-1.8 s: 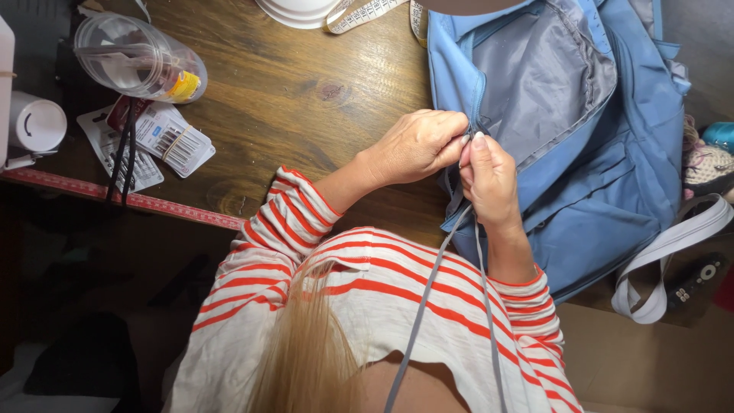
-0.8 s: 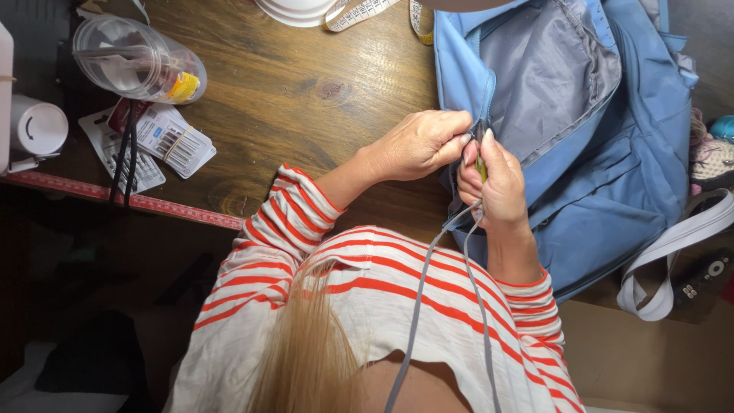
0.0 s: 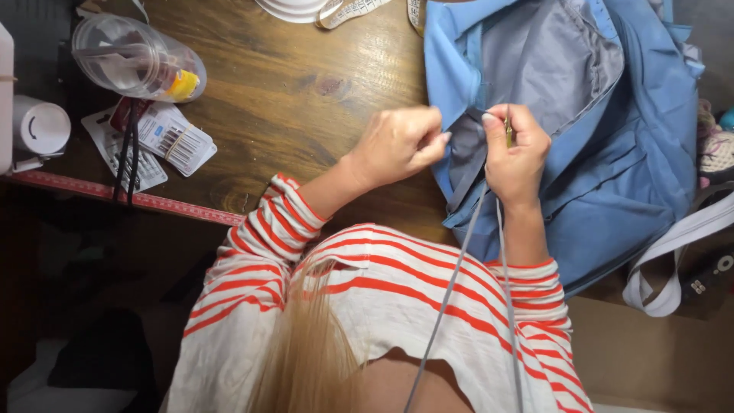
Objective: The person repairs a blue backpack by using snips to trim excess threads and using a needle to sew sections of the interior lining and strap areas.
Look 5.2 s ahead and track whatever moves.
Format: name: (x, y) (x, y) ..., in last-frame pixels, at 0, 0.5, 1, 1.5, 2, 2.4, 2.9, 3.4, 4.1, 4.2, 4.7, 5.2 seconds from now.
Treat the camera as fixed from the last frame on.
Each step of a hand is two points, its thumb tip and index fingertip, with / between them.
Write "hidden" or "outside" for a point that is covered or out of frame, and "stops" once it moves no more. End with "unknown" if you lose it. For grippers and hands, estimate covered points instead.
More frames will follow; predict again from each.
blue backpack: (570, 138) (576, 140) (560, 140) (554, 139) (554, 145) (539, 148) (530, 151) (536, 161) (525, 166) (523, 164) stops
yellow-green thread snips: (509, 128) (512, 128) (497, 140) (445, 161) (442, 161) (441, 146) (464, 173) (461, 146) (441, 192) (413, 179) (414, 170) (412, 166)
left hand: (453, 143)/(430, 138) (473, 114)/(449, 126) (445, 136)/(429, 131) (438, 132)/(430, 134) (438, 131)/(429, 133) (433, 131)/(425, 132) (431, 130)/(426, 131) (405, 143)/(402, 142) (419, 149)/(404, 134) (411, 146)/(400, 133) (404, 135)/(400, 132) (405, 135)/(401, 134)
right hand: (489, 115)/(486, 118) (489, 123)/(490, 124) (485, 128)/(492, 129) (458, 140)/(429, 159) (457, 138)/(429, 158) (449, 134)/(433, 157) (451, 144)/(447, 154) (445, 138)/(444, 146) (442, 166)/(433, 166) (429, 164)/(408, 173) (432, 152)/(405, 162) (434, 150)/(405, 156)

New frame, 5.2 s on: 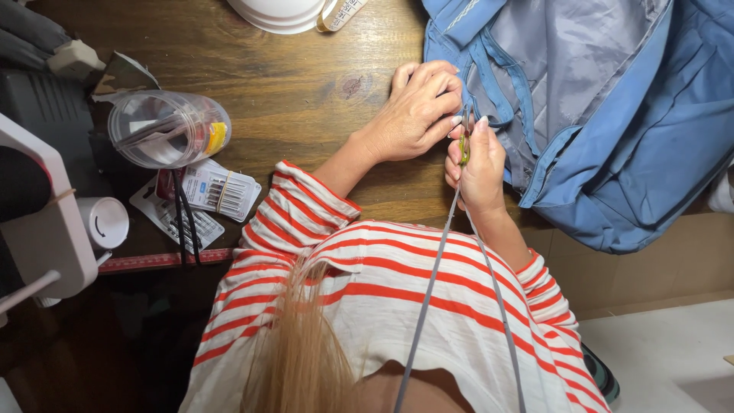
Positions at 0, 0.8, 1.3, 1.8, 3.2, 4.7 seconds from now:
blue backpack: (594, 109) (595, 105) (602, 107) (610, 108) (602, 114) (603, 109)
yellow-green thread snips: (466, 142) (511, 141) (510, 71) (528, 51) (553, 136) (489, 143)
left hand: (454, 114)/(449, 114) (462, 114)/(454, 112) (446, 136)/(444, 133) (482, 107)/(473, 107) (484, 112)/(474, 110) (491, 110)/(487, 108)
right hand: (486, 119)/(454, 134) (522, 130)/(508, 115) (483, 64)/(506, 88) (497, 45)/(516, 76) (538, 119)/(532, 114) (505, 121)/(472, 131)

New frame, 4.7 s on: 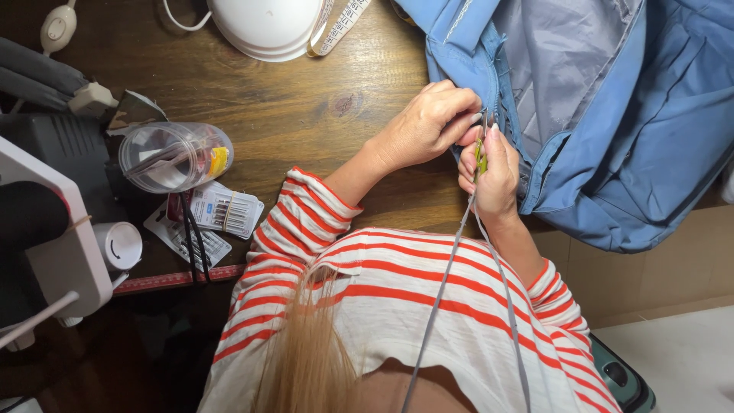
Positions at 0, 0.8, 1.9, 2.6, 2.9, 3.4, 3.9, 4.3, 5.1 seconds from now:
yellow-green thread snips: (481, 149) (506, 117) (523, 157) (476, 152) (475, 151) (476, 152) (479, 154) (522, 147) (495, 139)
left hand: (478, 118)/(474, 116) (478, 115)/(473, 114) (475, 124)/(456, 118) (468, 115)/(460, 117) (470, 115)/(464, 118) (472, 116)/(465, 122) (464, 112)/(467, 123) (469, 119)/(467, 120) (458, 127)/(447, 106)
right hand: (494, 127)/(464, 139) (492, 99)/(490, 113) (541, 129)/(497, 131) (490, 124)/(461, 149) (492, 124)/(464, 148) (494, 127)/(464, 150) (490, 120)/(475, 152) (503, 128)/(502, 127) (476, 123)/(476, 127)

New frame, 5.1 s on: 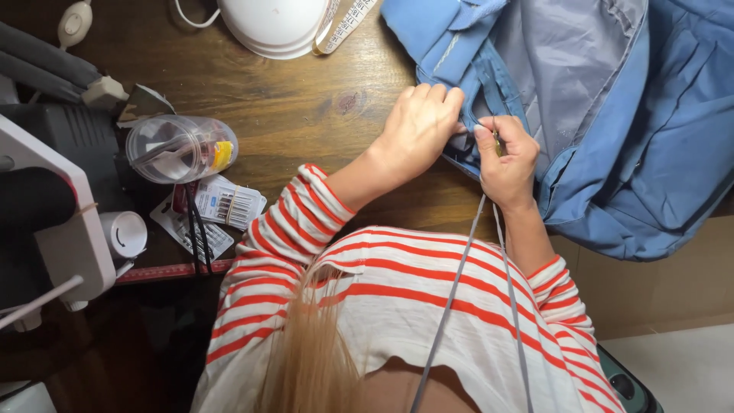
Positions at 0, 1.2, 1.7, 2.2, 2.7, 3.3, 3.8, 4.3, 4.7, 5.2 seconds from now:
yellow-green thread snips: (499, 141) (535, 119) (500, 152) (483, 142) (483, 146) (476, 139) (496, 126) (511, 119) (519, 126) (467, 147)
left hand: (462, 128)/(451, 107) (467, 121)/(467, 116) (464, 121)/(466, 116) (467, 118)/(468, 115) (468, 120)/(469, 118) (470, 121)/(473, 119) (466, 118)/(463, 114) (456, 119)/(442, 125) (470, 109)/(465, 100) (462, 111)/(463, 97)
right hand: (480, 124)/(480, 129) (521, 108)/(526, 97) (483, 149)/(498, 141) (474, 142)/(461, 138) (474, 143)/(462, 138) (495, 125)/(463, 141) (482, 114)/(488, 112) (496, 109)/(498, 111) (498, 116)/(503, 115) (490, 120)/(449, 135)

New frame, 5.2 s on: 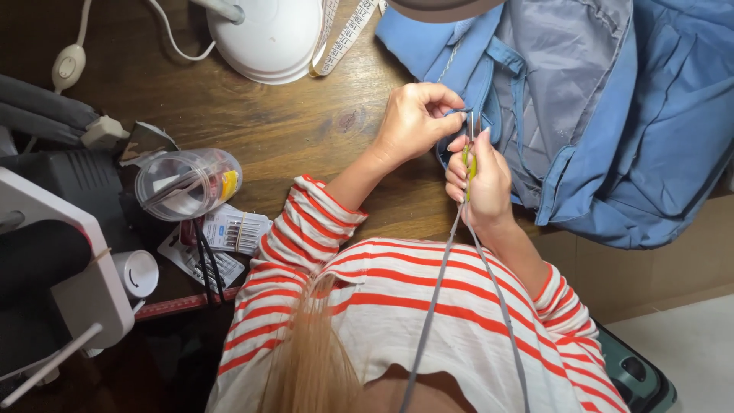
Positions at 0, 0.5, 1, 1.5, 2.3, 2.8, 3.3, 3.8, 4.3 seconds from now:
blue backpack: (583, 115) (584, 117) (585, 114) (583, 114) (580, 113) (591, 117) (576, 112) (537, 90) (528, 109)
yellow-green thread snips: (470, 155) (470, 153) (471, 152) (471, 152) (514, 143) (524, 89) (430, 44) (627, 134) (458, 137)
left hand: (462, 119)/(461, 106) (464, 119)/(464, 107) (464, 121)/(470, 112) (462, 120)/(469, 112) (466, 113)/(456, 105) (449, 109)/(435, 109) (455, 146)/(441, 153) (443, 127)/(425, 136) (431, 143)/(422, 148)
right hand: (491, 127)/(451, 144) (487, 125)/(456, 143) (485, 121)/(464, 145) (482, 120)/(465, 147) (494, 125)/(497, 127) (495, 72)/(502, 73) (419, 53)/(424, 53) (590, 127)/(604, 142) (440, 128)/(444, 128)

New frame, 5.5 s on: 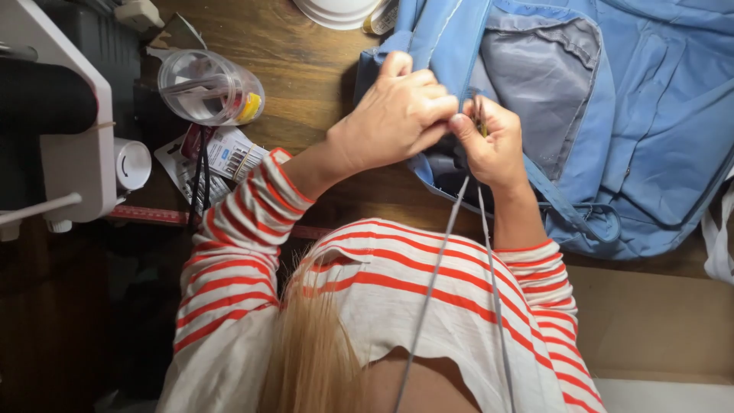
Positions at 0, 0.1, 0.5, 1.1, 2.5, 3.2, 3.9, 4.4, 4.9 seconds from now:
blue backpack: (562, 118) (558, 117) (558, 114) (568, 105) (558, 132) stops
yellow-green thread snips: (479, 120) (477, 125) (474, 125) (502, 118) (469, 176) stops
left hand: (454, 125)/(439, 119) (447, 129)/(427, 117) (450, 139)/(427, 141) (467, 136)/(440, 138) (464, 155)/(453, 149) (463, 156)/(458, 149) (464, 158)/(465, 152) (462, 158)/(460, 153) (464, 155)/(457, 153)
right hand: (453, 118)/(464, 131) (453, 115)/(456, 126) (451, 125)/(476, 144) (476, 115)/(489, 141) (478, 150)/(456, 171) (486, 145)/(463, 167) stops

